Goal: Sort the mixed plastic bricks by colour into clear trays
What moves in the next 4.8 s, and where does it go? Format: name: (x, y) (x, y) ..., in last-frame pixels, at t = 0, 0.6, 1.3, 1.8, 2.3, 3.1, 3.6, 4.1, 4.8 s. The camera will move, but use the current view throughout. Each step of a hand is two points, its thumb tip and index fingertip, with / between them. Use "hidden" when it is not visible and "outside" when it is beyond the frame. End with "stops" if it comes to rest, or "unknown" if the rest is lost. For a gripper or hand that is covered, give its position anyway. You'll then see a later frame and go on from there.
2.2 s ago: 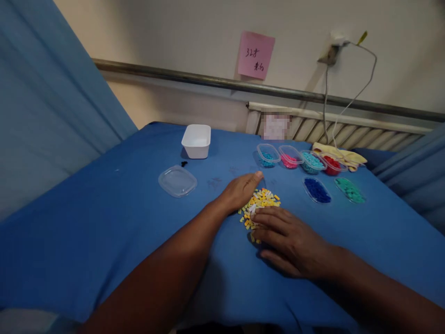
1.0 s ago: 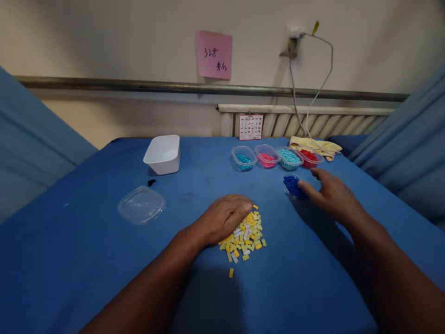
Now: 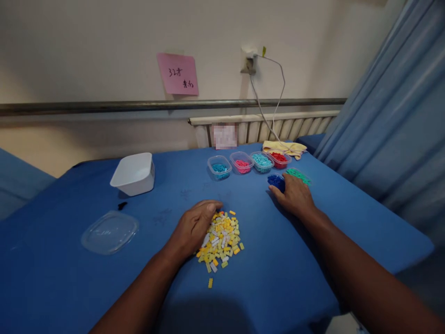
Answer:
clear plastic lid: (110, 232) (111, 247) (113, 266) (134, 264) (214, 214) (219, 216) (219, 220) (156, 214) (139, 225)
clear plastic lid: hidden hidden hidden hidden (216, 211) (222, 209) (222, 203) (255, 192) (254, 189)
left hand: (213, 206)/(224, 208) (145, 213)/(130, 212) (134, 231)/(121, 236) (153, 225)/(143, 232) (207, 197)/(202, 187) (197, 210)/(197, 205) (202, 215)/(200, 205) (142, 199)/(145, 188) (154, 214)/(156, 204)
right hand: (271, 186)/(281, 179) (270, 194)/(277, 183) (260, 204)/(256, 184) (244, 222)/(237, 208) (232, 219)/(225, 225) (238, 214)/(222, 210) (236, 204)/(224, 211) (265, 188)/(265, 180) (248, 200)/(244, 189)

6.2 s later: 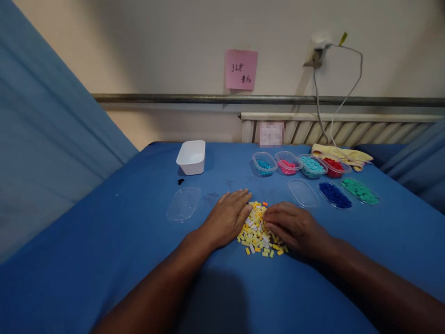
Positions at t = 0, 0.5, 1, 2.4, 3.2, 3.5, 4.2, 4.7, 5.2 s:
pile of yellow and white bricks: (259, 230) (239, 231) (250, 223) (262, 227) (255, 229) (250, 230) (263, 221) (264, 231) (266, 231)
left hand: (252, 208)/(254, 197) (232, 186)/(239, 183) (237, 190)/(243, 187) (247, 214)/(248, 218) (237, 201)/(239, 195) (240, 204)/(244, 198) (250, 218)/(259, 207) (263, 235)/(265, 208) (265, 237)/(266, 208)
right hand: (268, 226)/(260, 221) (235, 249)/(234, 210) (256, 290)/(239, 241) (280, 231)/(275, 230) (261, 222)/(250, 195) (260, 260)/(247, 222) (264, 322)/(238, 254) (285, 214)/(275, 205) (284, 230)/(278, 230)

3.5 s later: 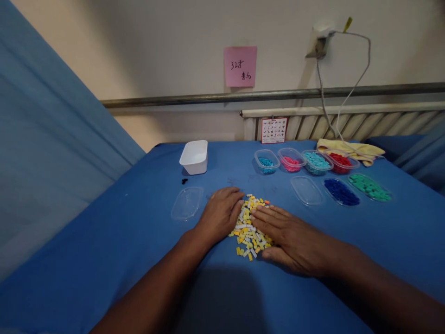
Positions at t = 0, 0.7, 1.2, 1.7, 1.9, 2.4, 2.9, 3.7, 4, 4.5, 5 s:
pile of yellow and white bricks: (250, 227) (263, 219) (264, 229) (266, 229) (256, 226) stops
few pale yellow bricks: hidden hidden hidden hidden hidden (291, 207) hidden hidden (306, 193) stops
left hand: (242, 202)/(246, 196) (251, 215)/(260, 204) (264, 233)/(266, 205) (266, 234)/(267, 206) (244, 197)/(248, 190) (240, 193)/(244, 191) (243, 193)/(247, 193) (242, 193)/(244, 192) stops
right hand: (260, 257)/(248, 220) (263, 317)/(238, 250) (286, 211)/(276, 202) (285, 227)/(280, 228) (281, 231)/(276, 232) (295, 207)/(287, 207) (296, 205)/(290, 205) (296, 201)/(293, 203) (308, 190)/(302, 190) (279, 223)/(265, 217) (279, 225)/(267, 221)

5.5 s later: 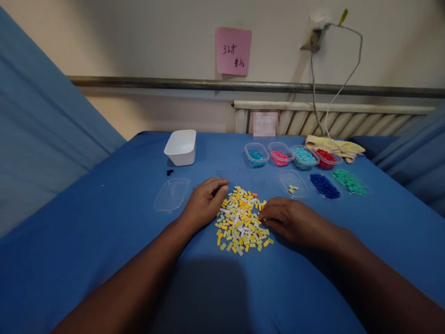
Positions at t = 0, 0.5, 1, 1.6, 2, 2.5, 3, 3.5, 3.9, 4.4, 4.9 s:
left hand: (228, 189)/(231, 185) (227, 187)/(229, 183) (228, 188)/(230, 184) (228, 189)/(231, 185) (228, 189)/(231, 185) (228, 189)/(231, 185) (228, 190)/(232, 186) (228, 190)/(233, 185) (228, 190)/(233, 185) (229, 190)/(234, 186) (232, 195)/(239, 190)
right hand: (265, 222)/(260, 226) (276, 203)/(269, 204) (271, 197)/(261, 193) (266, 206)/(255, 202) (271, 200)/(262, 197) (292, 182)/(286, 176) (259, 216)/(259, 224) (257, 223)/(250, 222) (261, 219)/(255, 221) (267, 222)/(267, 230) (265, 225)/(265, 232)

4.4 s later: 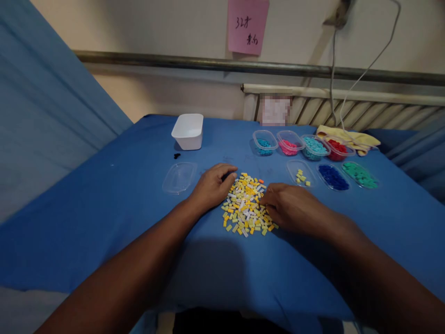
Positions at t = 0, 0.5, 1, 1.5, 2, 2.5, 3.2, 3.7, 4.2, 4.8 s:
left hand: (235, 177)/(239, 173) (238, 181)/(245, 177) (245, 203)/(252, 209) (254, 215)/(261, 214) (252, 208)/(257, 211) (252, 203)/(254, 205) (253, 189)/(258, 188) (254, 191)/(258, 190) (252, 191)/(260, 187) (243, 192)/(247, 193)
right hand: (271, 209)/(271, 217) (269, 212)/(269, 219) (282, 189)/(273, 189) (282, 196)/(274, 195) (266, 213)/(265, 218) (262, 205)/(259, 208) (254, 194)/(253, 190) (256, 194)/(255, 190) (296, 175)/(291, 171) (296, 176)/(293, 177)

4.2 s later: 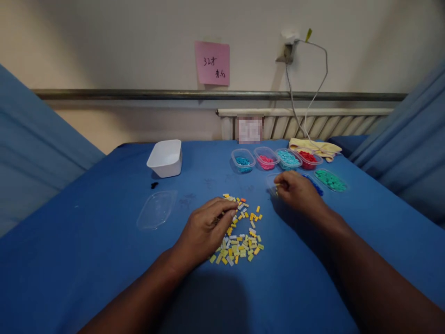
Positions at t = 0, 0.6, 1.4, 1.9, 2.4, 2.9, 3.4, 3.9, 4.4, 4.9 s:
left hand: (234, 215)/(242, 209) (226, 217)/(231, 216) (238, 243)/(247, 238) (242, 241)/(249, 231) (237, 238)/(243, 236) (228, 234)/(230, 241) (234, 247)/(237, 250) (242, 245)/(236, 247) (236, 244)/(239, 243) (246, 216)/(241, 213)
right hand: (277, 189)/(272, 186) (278, 190)/(275, 191) (263, 241)/(258, 242) (262, 229)/(259, 232) (282, 192)/(276, 190) (261, 249)/(258, 253) (258, 265)/(255, 267) (252, 262)/(259, 274) (273, 204)/(269, 204) (260, 207)/(252, 197)

